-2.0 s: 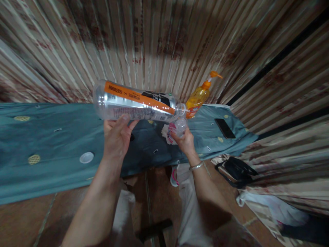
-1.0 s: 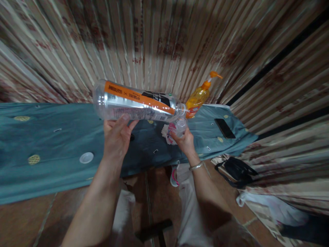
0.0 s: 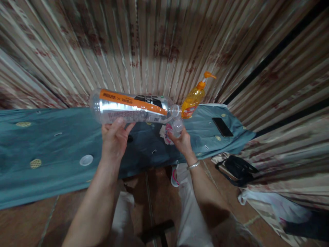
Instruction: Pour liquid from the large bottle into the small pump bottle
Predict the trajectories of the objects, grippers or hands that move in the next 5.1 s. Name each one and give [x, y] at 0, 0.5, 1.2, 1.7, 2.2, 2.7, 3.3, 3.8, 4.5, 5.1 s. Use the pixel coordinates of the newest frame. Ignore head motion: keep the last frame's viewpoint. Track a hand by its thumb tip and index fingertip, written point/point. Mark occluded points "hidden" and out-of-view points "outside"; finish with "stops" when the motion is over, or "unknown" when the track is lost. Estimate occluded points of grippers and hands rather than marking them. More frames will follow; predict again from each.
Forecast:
left hand: [126, 117]/[117, 115] [121, 116]/[116, 116] [120, 108]/[117, 108] [121, 109]/[116, 108] [124, 111]/[116, 113] stops

